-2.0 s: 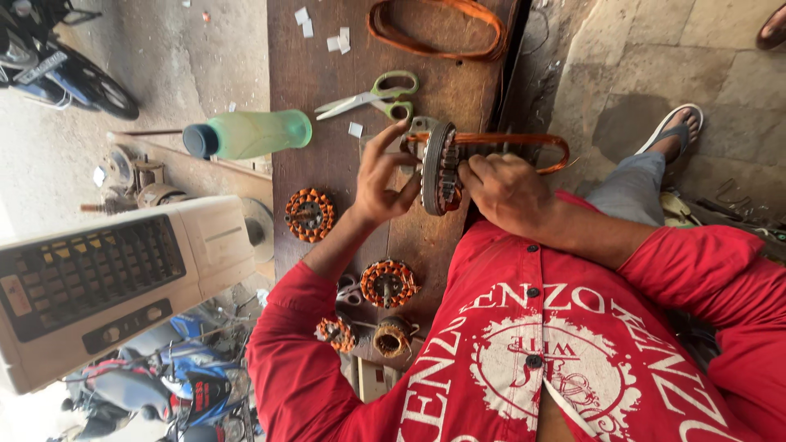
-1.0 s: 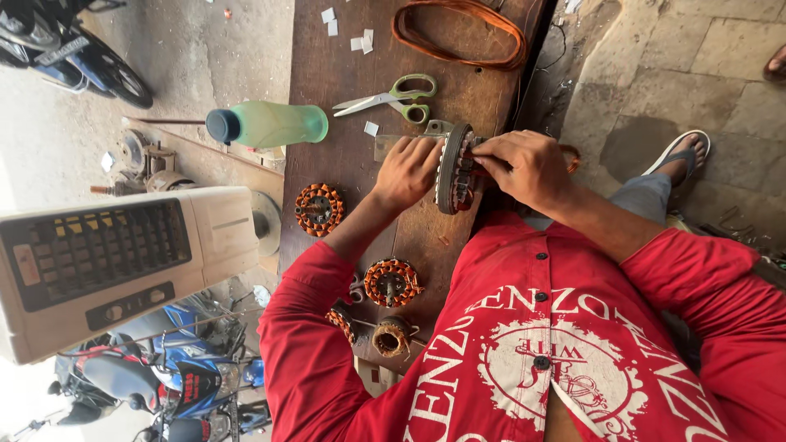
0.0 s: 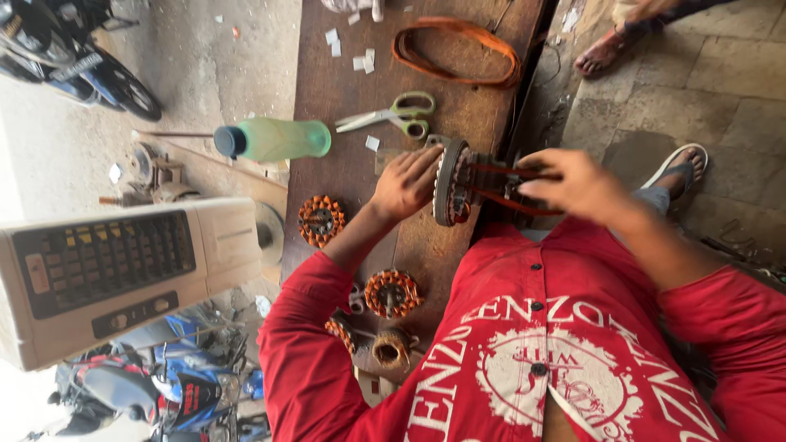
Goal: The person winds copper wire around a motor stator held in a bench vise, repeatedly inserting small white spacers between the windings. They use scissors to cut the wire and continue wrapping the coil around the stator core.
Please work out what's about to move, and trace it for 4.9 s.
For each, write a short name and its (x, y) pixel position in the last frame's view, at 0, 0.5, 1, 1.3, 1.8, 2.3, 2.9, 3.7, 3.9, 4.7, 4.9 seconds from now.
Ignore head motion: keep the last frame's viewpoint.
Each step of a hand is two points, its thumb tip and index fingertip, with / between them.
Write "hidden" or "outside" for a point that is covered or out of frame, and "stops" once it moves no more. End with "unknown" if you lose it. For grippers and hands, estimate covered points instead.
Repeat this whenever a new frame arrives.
copper wire coil: (504, 184) (495, 177) (472, 177) (515, 174) (508, 183) (502, 191) (447, 199) stops
small white spacer: (368, 66) (368, 66) (368, 66) (368, 66) (368, 66) (411, 116) (480, 197) (495, 164) (488, 156) hidden hidden
left hand: (435, 179)/(442, 152) (434, 176)/(437, 160) (425, 170)/(431, 153) (436, 174)/(439, 155) (366, 91)/(358, 78) (352, 73)/(347, 70) (456, 228)/(455, 208) (393, 197)/(394, 154) (403, 217)/(400, 153) (365, 152)/(362, 150) (370, 144)/(357, 147)
right hand: (524, 182)/(519, 162) (524, 172)/(528, 143) (475, 195)/(467, 176) (520, 205)/(508, 188) (546, 200)/(547, 177) (541, 203)/(538, 190) (461, 242)/(450, 222) (479, 184)/(477, 176) (474, 183)/(474, 176) (476, 167)/(484, 144) (500, 151)/(507, 134)

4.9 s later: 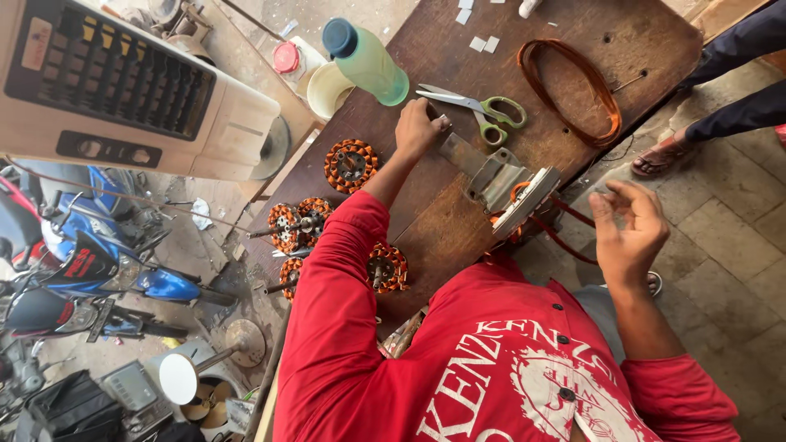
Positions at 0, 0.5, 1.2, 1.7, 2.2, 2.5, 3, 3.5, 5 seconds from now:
green-handled scissors: (479, 107) (488, 104) (529, 106) (519, 83) (534, 112) (522, 96) (504, 101) stops
copper wire coil: (572, 230) (572, 230) (572, 230) (572, 230) (572, 230) (572, 230) (572, 230) hidden (591, 224)
small white spacer: (442, 122) (461, 99) (458, 46) (488, 27) (485, 38) (490, 31) (495, 69) (625, 111) hidden
left hand: (445, 119)/(431, 114) (465, 104)/(467, 95) (465, 78)/(463, 66) (489, 58)/(490, 48) (485, 61)/(485, 49) (487, 58)/(487, 50) (493, 83)/(497, 72) (571, 152)/(584, 128) (507, 196)/(537, 190)
right hand: (590, 197)/(606, 186) (518, 129)/(515, 109) (523, 120)/(519, 89) (516, 142)/(516, 64) (524, 147)/(522, 79) (507, 147)/(513, 68) (517, 111)/(519, 67) (586, 157)/(611, 137) (563, 252)/(591, 241)

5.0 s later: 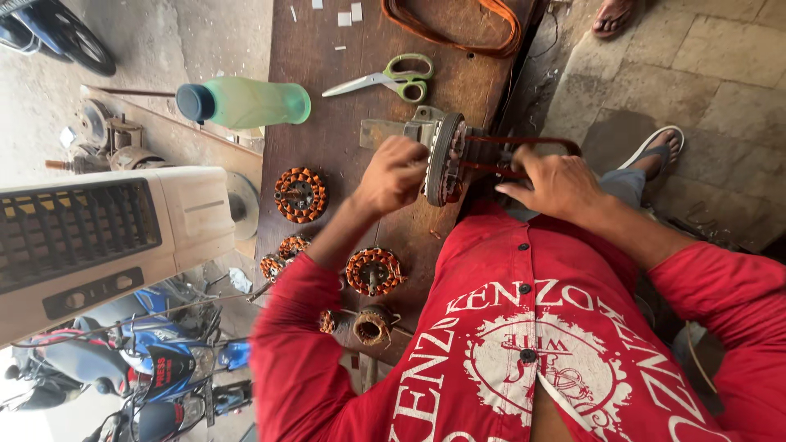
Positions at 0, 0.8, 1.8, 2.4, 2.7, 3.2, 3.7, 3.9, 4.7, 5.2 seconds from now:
grey motor stator: (445, 158) (455, 155) (458, 153) (455, 146) (450, 159) (451, 152) (450, 150) (453, 154) stops
copper wire coil: (510, 153) (488, 146) (481, 175) (476, 169) (480, 165) (476, 156) (489, 142) (489, 145) (482, 144) (494, 144)
left hand: (424, 169)/(443, 150) (432, 160)/(439, 148) (446, 142)/(452, 121) (432, 121)/(426, 118) (418, 152)/(426, 140) (433, 156)/(438, 148) (444, 157)/(448, 147) (446, 162)/(449, 150) (431, 163)/(433, 151) (433, 155)/(434, 148)
right hand: (504, 190)/(528, 164) (475, 183)/(487, 167) (490, 140)/(491, 127) (479, 141)/(487, 123) (472, 178)/(486, 131) (479, 172)/(473, 143) (485, 203)/(481, 194) (477, 198)/(484, 183) (474, 173)/(478, 165) (483, 183)/(481, 170)

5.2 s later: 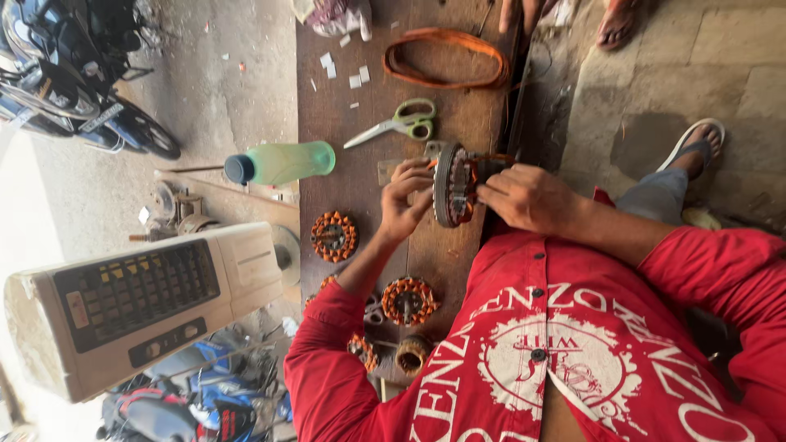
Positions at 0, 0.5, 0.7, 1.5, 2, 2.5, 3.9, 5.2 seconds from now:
grey motor stator: (451, 185) (452, 187) (448, 187) (449, 186) (446, 184) (444, 184) (414, 183) (414, 183)
copper wire coil: (488, 169) (477, 190) (484, 174) (487, 173) (485, 173) (482, 177) (442, 184) (429, 190)
left hand: (436, 187)/(436, 181) (438, 177)/(443, 158) (438, 178)/(440, 158) (435, 199)/(437, 188) (433, 176)/(435, 152) (431, 176)/(434, 161) (474, 233)/(475, 229) (453, 225)/(439, 202)
right hand: (484, 206)/(480, 195) (477, 191)/(472, 168) (485, 206)/(479, 186) (479, 226)/(477, 200) (461, 234)/(464, 214) (497, 208)/(510, 199) (475, 166)/(459, 162) (451, 205)/(447, 203)

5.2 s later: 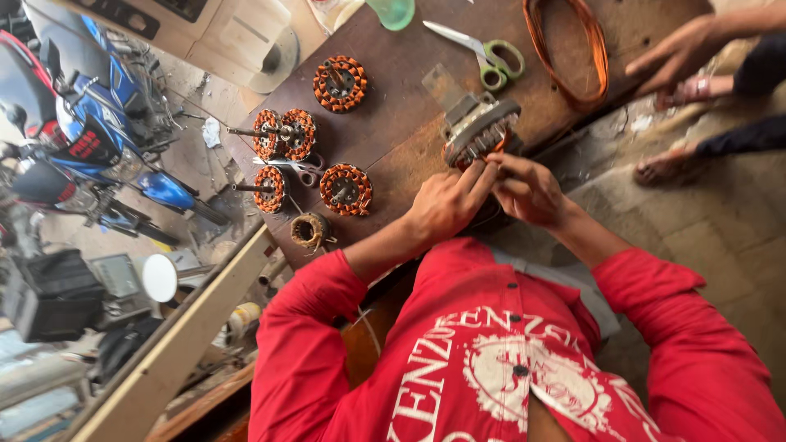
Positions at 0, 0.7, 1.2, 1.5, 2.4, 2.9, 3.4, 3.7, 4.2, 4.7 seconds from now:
grey motor stator: (483, 133) (495, 149) (498, 157) (501, 153) (510, 157) (510, 150) (488, 161) stops
copper wire coil: (495, 155) (510, 165) (511, 175) (519, 169) (530, 175) (531, 167) (506, 171) stops
left hand: (475, 198)/(489, 172) (498, 148)/(519, 132) (500, 151)/(522, 133) (499, 152)/(528, 136) (499, 127)/(521, 121) (500, 123)/(539, 118) outside outside outside outside
right hand: (489, 181)/(494, 179) (521, 161)/(535, 144) (526, 163)/(535, 150) (529, 164)/(538, 153) (528, 162)/(540, 161) (533, 150)/(540, 156) (580, 166)/(583, 163) (579, 173)/(584, 170) (569, 164)/(578, 159) (582, 177)/(592, 170)

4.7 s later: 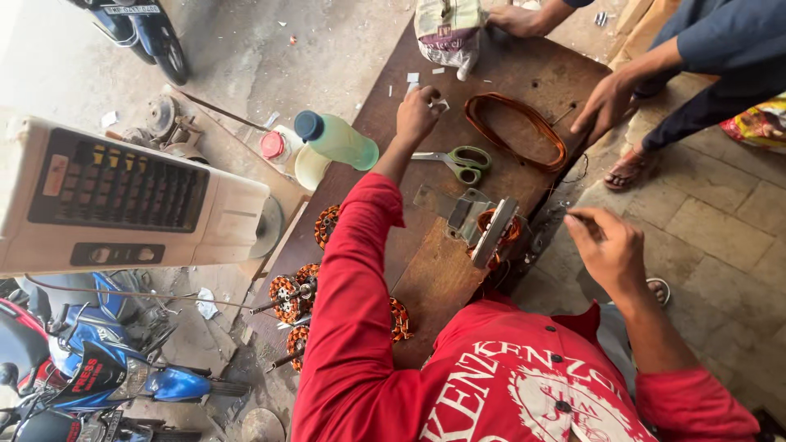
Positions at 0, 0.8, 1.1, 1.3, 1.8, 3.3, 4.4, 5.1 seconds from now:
grey motor stator: (495, 233) (495, 233) (495, 233) (495, 233) (495, 233) (514, 231) (506, 230) (508, 236)
small white spacer: (434, 103) (446, 103) (444, 103) (494, 120) (533, 229) (536, 217) hidden hidden
left hand: (442, 106)/(437, 99) (447, 104)/(438, 101) (449, 101)/(444, 93) (483, 124)/(489, 108) (529, 239)/(527, 222) (517, 216)/(526, 201) (505, 218)/(517, 198) (509, 233)/(513, 218)
right hand: (574, 221)/(578, 214) (569, 234)/(574, 226) (580, 244)/(585, 235) (573, 226)/(583, 216) (529, 248)/(541, 227) (535, 227)/(539, 220) (525, 234)/(538, 225) (532, 239)/(536, 227)

